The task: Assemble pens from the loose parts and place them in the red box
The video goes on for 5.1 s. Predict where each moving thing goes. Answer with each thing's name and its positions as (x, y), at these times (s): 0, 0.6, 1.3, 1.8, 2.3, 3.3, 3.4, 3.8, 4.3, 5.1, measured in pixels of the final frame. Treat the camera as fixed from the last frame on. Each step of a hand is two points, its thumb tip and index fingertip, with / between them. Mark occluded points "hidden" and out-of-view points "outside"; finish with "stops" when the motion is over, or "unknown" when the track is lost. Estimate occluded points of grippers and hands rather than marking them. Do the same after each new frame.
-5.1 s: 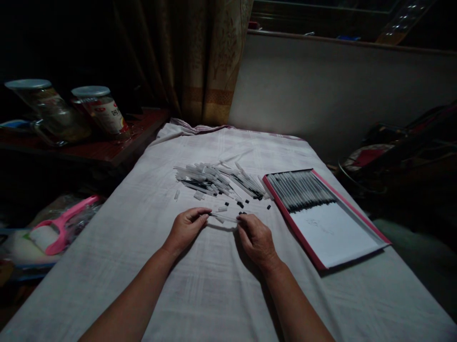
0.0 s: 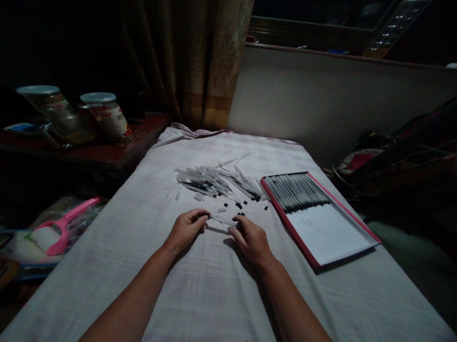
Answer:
translucent gel pen: (223, 220) (222, 221) (220, 220) (214, 218) (214, 220) (214, 218) (213, 218) (215, 219) (212, 224) (206, 221)
left hand: (211, 217)/(210, 215) (211, 217)/(210, 214) (205, 216)/(205, 213) (197, 212)/(199, 210) (197, 212)/(198, 211) (196, 210)/(197, 211) (196, 210)/(197, 212) (198, 213)/(199, 212) (204, 226)/(208, 218) (192, 226)/(197, 223)
right hand: (233, 227)/(231, 222) (235, 226)/(232, 226) (236, 226)/(233, 224) (228, 227)/(227, 224) (230, 225)/(228, 230) (228, 226)/(227, 223) (229, 225)/(228, 227) (230, 219)/(231, 228) (226, 216)/(223, 222) (223, 221)/(219, 217)

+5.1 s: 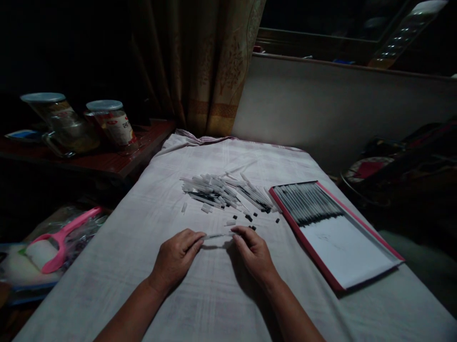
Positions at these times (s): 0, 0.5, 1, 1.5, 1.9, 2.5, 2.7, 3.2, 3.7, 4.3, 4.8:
translucent gel pen: (217, 237) (216, 241) (222, 234) (295, 199) (303, 197) (310, 196) (310, 195) hidden hidden hidden hidden
translucent pen barrel: hidden hidden hidden hidden hidden hidden hidden (251, 186) (208, 234) (192, 220) (198, 223)
black ink refill: hidden hidden hidden hidden hidden hidden hidden hidden hidden (211, 196) (223, 208)
left hand: (202, 242)/(206, 238) (205, 245)/(210, 243) (209, 240)/(215, 237) (205, 237)/(210, 229) (204, 233)/(208, 228) (205, 232)/(208, 230) (205, 232)/(209, 231) (204, 232)/(208, 230) (203, 235)/(205, 222) (192, 224)/(192, 219) (196, 228)/(200, 220)
right hand: (235, 236)/(230, 231) (230, 242)/(223, 239) (229, 236)/(228, 232) (295, 200)/(294, 200) unknown

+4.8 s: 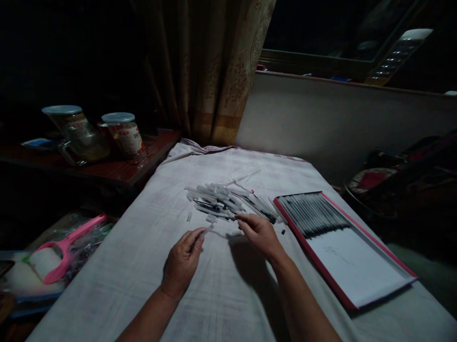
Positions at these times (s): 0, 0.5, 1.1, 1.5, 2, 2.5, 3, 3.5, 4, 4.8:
translucent pen barrel: (204, 233) (206, 236) (208, 237) (207, 238) (212, 241) (220, 245) (224, 252) (226, 253) stops
black ink refill: (228, 218) (230, 233) (230, 232) hidden hidden hidden hidden hidden hidden hidden
left hand: (202, 238)/(206, 229) (203, 240)/(209, 232) (205, 242)/(210, 234) (205, 244)/(209, 235) (208, 245)/(213, 236) (213, 251)/(218, 242) (218, 256)/(223, 249) stops
right hand: (238, 220)/(233, 218) (247, 226)/(246, 229) (245, 227)/(243, 231) (246, 222)/(240, 217) (242, 230)/(238, 228) (232, 247)/(225, 244) (235, 251)/(231, 258) (234, 256)/(231, 253) (236, 257)/(233, 259) (235, 257)/(232, 265)

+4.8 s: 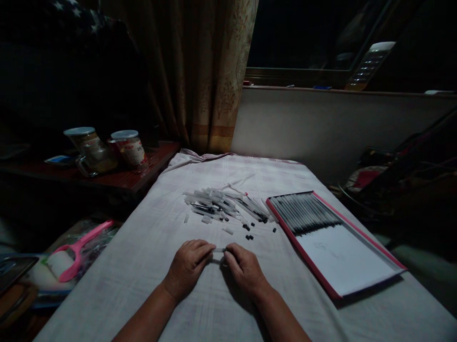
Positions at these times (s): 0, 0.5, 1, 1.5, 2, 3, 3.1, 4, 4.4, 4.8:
translucent pen barrel: (219, 250) (222, 251) (213, 236) (201, 224) (223, 245) (224, 243) (220, 236) (215, 233) (228, 240) (228, 243)
clear pen cap: (228, 230) (228, 230) (228, 230) (228, 230) (228, 230) (228, 230) (228, 230) (232, 231) (239, 236) (238, 239)
left hand: (212, 254)/(216, 248) (213, 255)/(220, 247) (217, 225)/(215, 229) (208, 226)/(207, 220) (222, 250)/(229, 240) (223, 250)/(227, 243) (219, 242)/(221, 237) (215, 239)/(217, 236) (223, 249)/(224, 246) (222, 250)/(226, 248)
right hand: (226, 253)/(224, 261) (229, 250)/(233, 267) (231, 246)/(229, 259) (249, 238)/(246, 241) (252, 234)/(250, 235) (248, 242)/(243, 239) (251, 240)/(247, 237) (234, 233)/(232, 231) (244, 238)/(240, 234) (244, 240)/(239, 236)

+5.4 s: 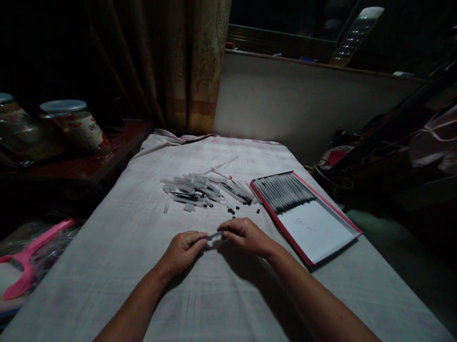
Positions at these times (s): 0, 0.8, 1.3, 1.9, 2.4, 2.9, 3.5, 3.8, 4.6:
translucent pen barrel: (214, 237) (260, 188) (289, 189) (277, 187) hidden hidden hidden hidden hidden
translucent pen barrel: hidden hidden hidden hidden (240, 193) (209, 227) (186, 211) (196, 214) (201, 218)
black ink refill: hidden hidden hidden hidden hidden hidden (196, 195) (215, 200) (228, 207)
left hand: (207, 241)/(213, 242) (206, 234)/(208, 230) (205, 232)/(206, 231) (205, 232)/(207, 231) (204, 232)/(208, 230) (202, 233)/(205, 226) (186, 220)/(187, 217) (190, 222)/(192, 216) (193, 224)/(196, 218)
right hand: (223, 235)/(216, 236) (258, 186)/(253, 189) (288, 185)/(287, 185) (271, 181)/(269, 182) (240, 199)/(241, 198) (218, 217)/(213, 221) (201, 196)/(200, 197) (226, 200)/(224, 203) (244, 198)/(246, 202)

